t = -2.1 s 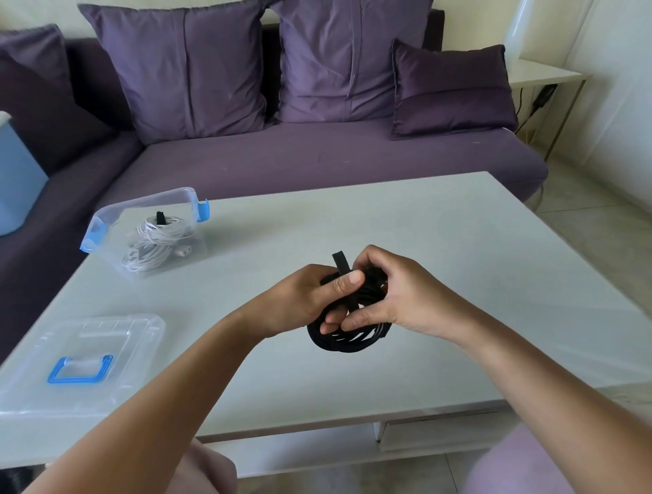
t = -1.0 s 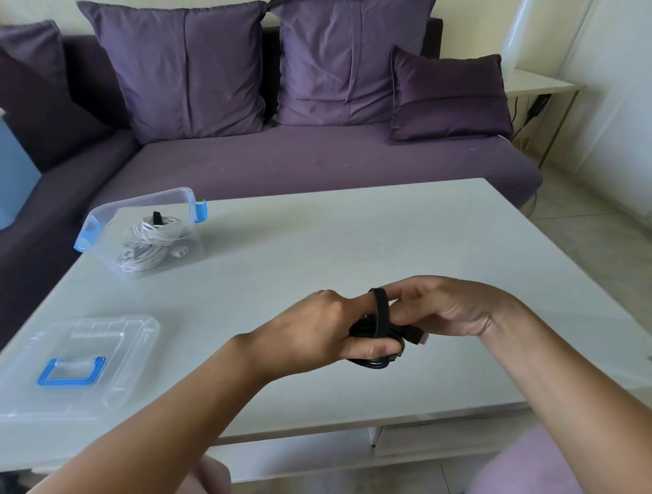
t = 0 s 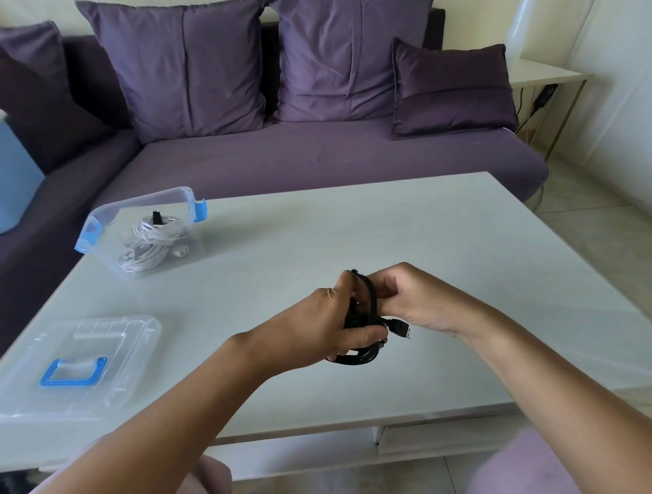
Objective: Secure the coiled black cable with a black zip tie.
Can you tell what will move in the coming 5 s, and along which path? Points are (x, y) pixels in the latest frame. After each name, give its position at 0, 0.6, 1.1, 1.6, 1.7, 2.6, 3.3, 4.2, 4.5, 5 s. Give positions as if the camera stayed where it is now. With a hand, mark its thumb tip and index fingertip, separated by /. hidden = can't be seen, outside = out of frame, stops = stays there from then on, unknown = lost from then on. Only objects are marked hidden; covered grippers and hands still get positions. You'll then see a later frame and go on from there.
coiled black cable with tie: (359, 331) (346, 324) (344, 334) (351, 329) (354, 331) (352, 328) (343, 311) (342, 339) (332, 341) (339, 340)
left hand: (385, 325)/(357, 306) (370, 307)/(344, 287) (364, 311)/(350, 314) (352, 280)/(355, 308) (357, 275)/(360, 309) (354, 296)/(374, 300) (351, 289)/(333, 274) (350, 301)/(334, 309) (333, 317)/(324, 305) (345, 316)/(354, 300)
right hand: (358, 311)/(357, 318) (344, 287)/(343, 289) (344, 299)/(337, 293) (354, 287)/(357, 284) (356, 286)/(356, 283) (350, 282)/(354, 284) (343, 271)/(348, 271) (342, 304)/(353, 319) (335, 304)/(344, 327) (341, 303)/(342, 326)

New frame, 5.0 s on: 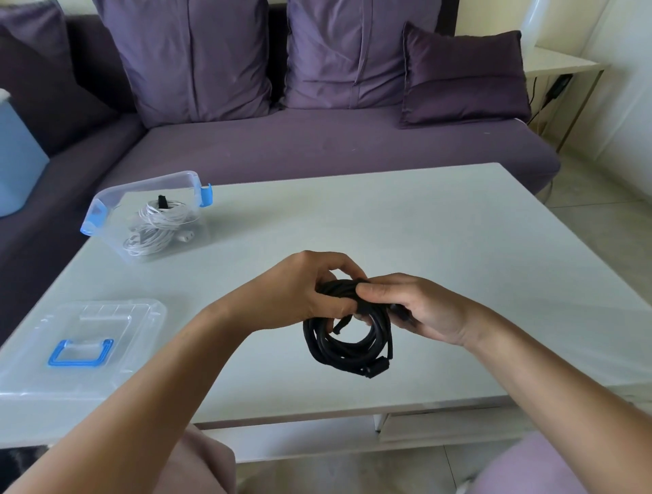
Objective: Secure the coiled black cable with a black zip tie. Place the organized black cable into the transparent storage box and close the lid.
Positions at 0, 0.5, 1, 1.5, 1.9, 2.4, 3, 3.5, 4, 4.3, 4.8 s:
coiled black cable with tie: (348, 327) (349, 301) (359, 302) (357, 293) (350, 304) (355, 318) (350, 298) (349, 294) (340, 288) (327, 299) (310, 291)
left hand: (355, 304)/(364, 287) (344, 284)/(340, 293) (361, 293)/(357, 296) (357, 281)/(360, 267) (352, 288)/(369, 278) (353, 288)/(372, 292) (347, 273)/(373, 267) (340, 272)/(368, 264) (340, 268)/(344, 217) (327, 277)/(335, 223) (304, 268)/(291, 259)
right hand: (351, 290)/(352, 313) (339, 311)/(346, 297) (369, 309)/(368, 317) (399, 318)/(381, 331) (381, 288)/(368, 303) (356, 279)/(364, 274) (359, 244)/(359, 246) (353, 240)/(352, 241) (338, 237)/(338, 236) (320, 238)/(329, 268) (295, 216)/(323, 257)

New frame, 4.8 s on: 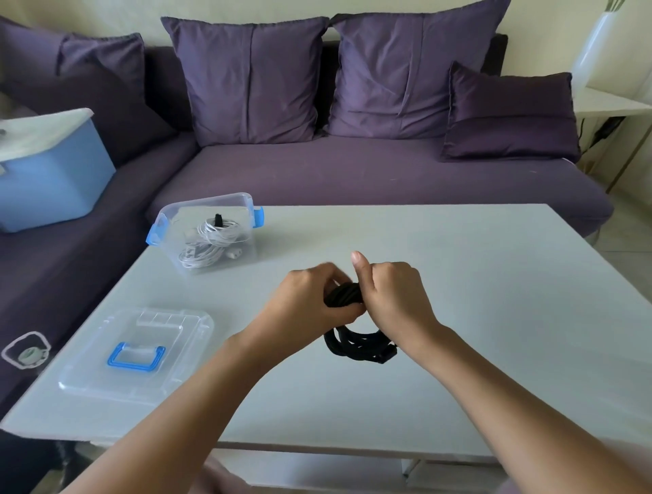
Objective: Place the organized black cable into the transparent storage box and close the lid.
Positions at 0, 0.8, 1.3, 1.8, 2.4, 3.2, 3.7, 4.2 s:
coiled black cable with tie: (359, 323) (185, 203) (198, 223) (197, 224) (190, 226) stops
clear lid with blue handle: (138, 353) (138, 353) (138, 353) (138, 353) (145, 349) (183, 212) (197, 214) (200, 217)
left hand: (359, 302)/(347, 292) (165, 197)/(165, 196) (170, 207)/(173, 206) (169, 214)/(182, 217) (108, 339)/(82, 358) (124, 232)/(135, 234) (148, 231)/(151, 235) (159, 232)/(155, 233)
right hand: (354, 251)/(380, 293) (296, 292)/(309, 301) (298, 294)/(310, 293) (298, 290)/(311, 284) (197, 334)/(209, 337) (229, 214)/(243, 200) (248, 217)/(248, 223) (244, 222)/(249, 221)

